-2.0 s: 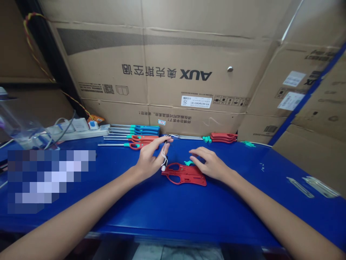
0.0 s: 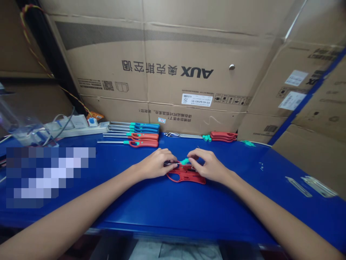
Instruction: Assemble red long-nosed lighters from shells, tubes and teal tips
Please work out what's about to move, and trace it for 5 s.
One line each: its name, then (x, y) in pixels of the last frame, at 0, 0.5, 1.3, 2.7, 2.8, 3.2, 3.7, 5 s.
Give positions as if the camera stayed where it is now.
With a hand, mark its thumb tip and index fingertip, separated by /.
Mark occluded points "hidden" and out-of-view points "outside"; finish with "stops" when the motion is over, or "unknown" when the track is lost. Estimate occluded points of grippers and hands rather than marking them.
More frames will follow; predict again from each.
teal plastic trigger: (185, 162) (182, 164) (184, 163) (178, 174) stops
left hand: (178, 165)/(179, 164) (182, 168)/(183, 165) (181, 165)/(182, 166) (169, 172)/(172, 175) (170, 172)/(172, 175) (170, 171)/(172, 175) (169, 172)/(171, 175) (169, 167)/(172, 166)
right hand: (191, 158)/(188, 160) (188, 160)/(185, 161) (187, 167)/(182, 161) (185, 176)/(182, 180) (185, 176)/(182, 179) (185, 176)/(181, 180) (185, 177)/(181, 181) (198, 171)/(196, 170)

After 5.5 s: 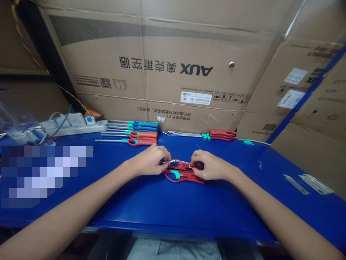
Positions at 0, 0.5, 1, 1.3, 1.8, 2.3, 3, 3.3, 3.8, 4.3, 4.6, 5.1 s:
metal lighter tube with white wires: (164, 162) (165, 158) (164, 166) (163, 168) (162, 168) (163, 167) (163, 168) (164, 170) (164, 170) hidden hidden hidden
left hand: (169, 163)/(169, 164) (170, 159)/(169, 161) (159, 168)/(161, 168) (159, 172)/(160, 171) (159, 171)/(162, 171) (159, 169)/(161, 170) (160, 170)/(166, 170) (176, 178)/(175, 170) stops
right hand: (195, 170)/(193, 170) (194, 166)/(192, 167) (194, 169)/(190, 169) (193, 177)/(190, 177) (193, 178)/(191, 180) (193, 177)/(188, 178) (190, 171)/(185, 172) (191, 174)/(185, 175) (192, 176)/(187, 177) (191, 176)/(187, 178) (191, 176)/(186, 178) (191, 173)/(185, 175)

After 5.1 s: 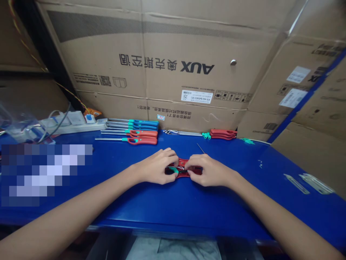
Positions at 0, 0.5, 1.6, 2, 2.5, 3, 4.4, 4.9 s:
right hand: (191, 173)/(185, 174) (191, 174)/(186, 175) (187, 173)/(182, 175) (187, 172)/(183, 175) (187, 172)/(185, 174) (186, 171)/(184, 173) (187, 174)/(186, 177) (190, 178)/(188, 181)

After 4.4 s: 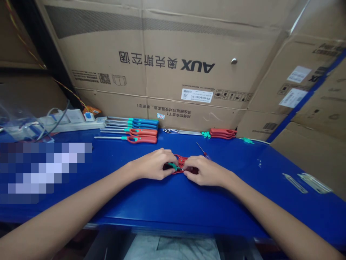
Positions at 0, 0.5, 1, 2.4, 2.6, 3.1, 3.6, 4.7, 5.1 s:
metal lighter tube with white wires: hidden hidden (161, 167) (148, 167) (148, 166) (152, 167) (155, 166) (160, 167) (160, 167)
left hand: (175, 171)/(179, 170) (176, 174)/(178, 174) (173, 178)/(173, 168) (159, 170)/(161, 169) (158, 168)/(162, 168) (158, 168)/(163, 170) (159, 169)/(162, 169) (165, 168)/(173, 171) (169, 168)/(173, 172)

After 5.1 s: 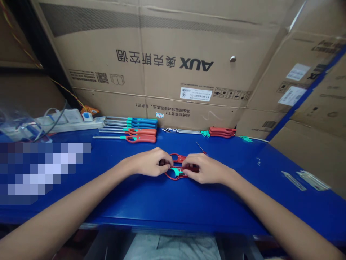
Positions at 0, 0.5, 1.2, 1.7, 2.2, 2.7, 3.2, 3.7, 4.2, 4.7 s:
metal lighter tube with white wires: (159, 167) (153, 168) (145, 170) (146, 169) (148, 169) (152, 163) (160, 164) (142, 164) stops
clear gas cartridge: (294, 181) (294, 181) (294, 181) (294, 181) (294, 181) (294, 181) (294, 181) (233, 153) (194, 152) (193, 156)
left hand: (168, 168)/(172, 171) (172, 169)/(172, 173) (161, 173)/(162, 169) (155, 172)/(158, 171) (155, 169)/(158, 171) (154, 166)/(157, 166) (177, 169)/(177, 163) (176, 176)/(176, 171) stops
right hand: (185, 171)/(183, 172) (187, 169)/(183, 173) (188, 172)/(185, 173) (186, 179)/(188, 174) (185, 179)/(187, 174) (190, 160)/(189, 158) unknown

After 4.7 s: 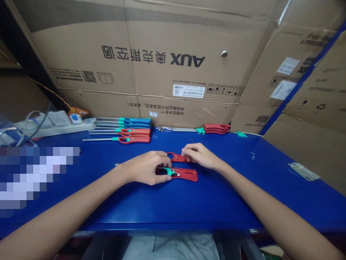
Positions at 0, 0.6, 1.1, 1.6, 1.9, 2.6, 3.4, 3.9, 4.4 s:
clear gas cartridge: (187, 155) (180, 162) (180, 162) (179, 162) (186, 152) (189, 157) (190, 160) (189, 170) (187, 172)
left hand: (171, 178)/(170, 172) (173, 175)/(174, 173) (172, 174)/(173, 173) (173, 173)/(174, 172) (174, 168)/(179, 162) (170, 167)/(184, 166) (178, 174)/(183, 169) (180, 161)/(172, 164) (179, 161)/(173, 168)
right hand: (181, 150)/(184, 158) (178, 161)/(180, 164) (179, 161)/(179, 164) (178, 160)/(180, 163) (179, 150)/(183, 155) (182, 171)/(182, 161) (187, 154)/(187, 161) (175, 157)/(179, 174) (176, 163)/(175, 173)

